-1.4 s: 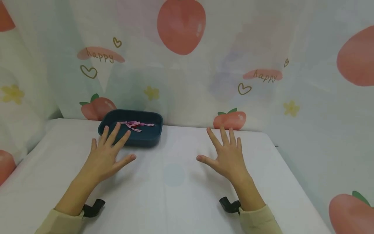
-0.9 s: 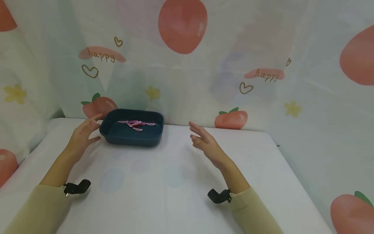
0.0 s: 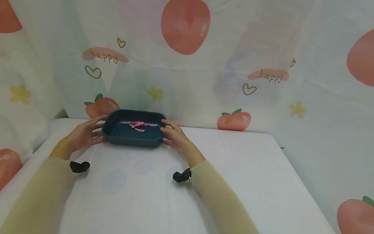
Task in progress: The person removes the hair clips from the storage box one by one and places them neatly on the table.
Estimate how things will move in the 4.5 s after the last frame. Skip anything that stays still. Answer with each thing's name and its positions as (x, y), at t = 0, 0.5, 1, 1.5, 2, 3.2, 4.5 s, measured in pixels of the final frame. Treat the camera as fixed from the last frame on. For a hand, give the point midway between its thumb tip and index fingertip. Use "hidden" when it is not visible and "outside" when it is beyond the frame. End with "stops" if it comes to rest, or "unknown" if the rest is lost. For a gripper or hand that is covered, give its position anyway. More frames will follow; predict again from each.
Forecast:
dark teal storage box: (134, 128) (134, 129) (136, 133) (142, 138) (149, 143) (170, 156) (183, 166)
left hand: (112, 117) (114, 120) (117, 126) (122, 130) (128, 135) (148, 148) (159, 157)
right hand: (169, 125) (169, 126) (172, 130) (179, 135) (186, 139) (209, 156) (190, 168)

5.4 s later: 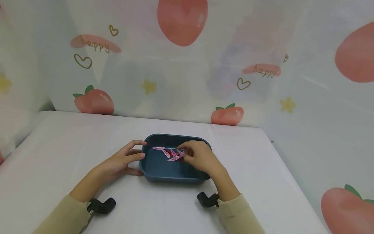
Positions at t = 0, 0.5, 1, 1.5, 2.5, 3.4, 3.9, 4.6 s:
pink hair clip: hidden (184, 149) (186, 147) (196, 140) (215, 135) (218, 138) (219, 142) (217, 147)
right hand: (188, 152) (189, 150) (191, 145) (199, 140) (220, 132) (224, 135) (225, 138) (223, 144)

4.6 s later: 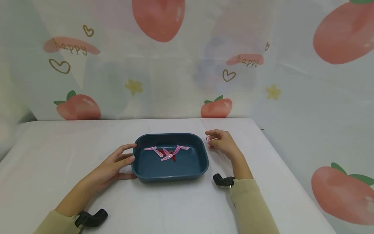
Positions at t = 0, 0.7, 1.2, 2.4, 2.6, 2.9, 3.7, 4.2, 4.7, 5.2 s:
pink hair clip: (167, 157) (167, 157) (167, 157) (167, 157) (167, 157) (167, 157) (171, 164) (170, 160) (169, 155) (177, 148)
right hand: (214, 138) (213, 141) (215, 140) (192, 133) (182, 140) (175, 150) (173, 161) (174, 158) (175, 152) (181, 141)

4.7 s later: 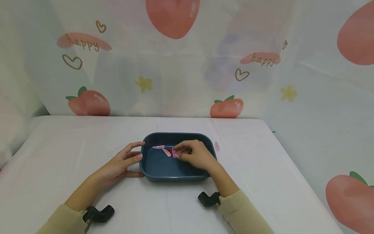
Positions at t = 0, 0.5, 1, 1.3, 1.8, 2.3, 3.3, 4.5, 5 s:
pink hair clip: (177, 155) (185, 147) (193, 140) (198, 137) (204, 135) (207, 134) (218, 135) (221, 142) (221, 145)
right hand: (183, 152) (190, 141) (199, 135) (204, 132) (209, 130) (213, 129) (223, 130) (228, 138) (227, 141)

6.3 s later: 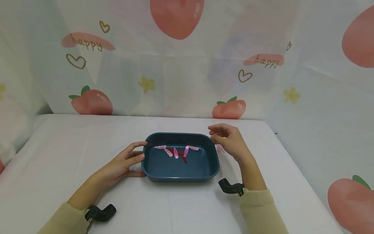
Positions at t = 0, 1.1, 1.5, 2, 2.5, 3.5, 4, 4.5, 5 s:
red hair clip: (184, 159) (184, 159) (184, 159) hidden hidden (187, 153) (188, 147) (193, 141) (198, 138)
right hand: (217, 132) (191, 145) (188, 149) (187, 153) (189, 157) (191, 150) (191, 147) (197, 138) (202, 133)

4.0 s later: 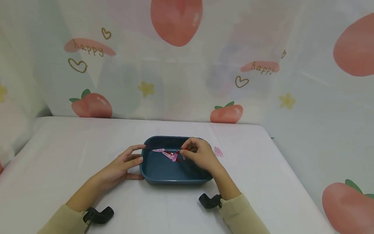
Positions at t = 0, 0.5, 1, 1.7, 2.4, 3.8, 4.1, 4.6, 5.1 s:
red hair clip: (186, 150) (191, 144) (195, 141) (199, 139) (222, 131) (225, 147) (224, 149) stops
right hand: (188, 150) (195, 141) (199, 136) (204, 134) (226, 128) (230, 143) (230, 145) (229, 147) (227, 139)

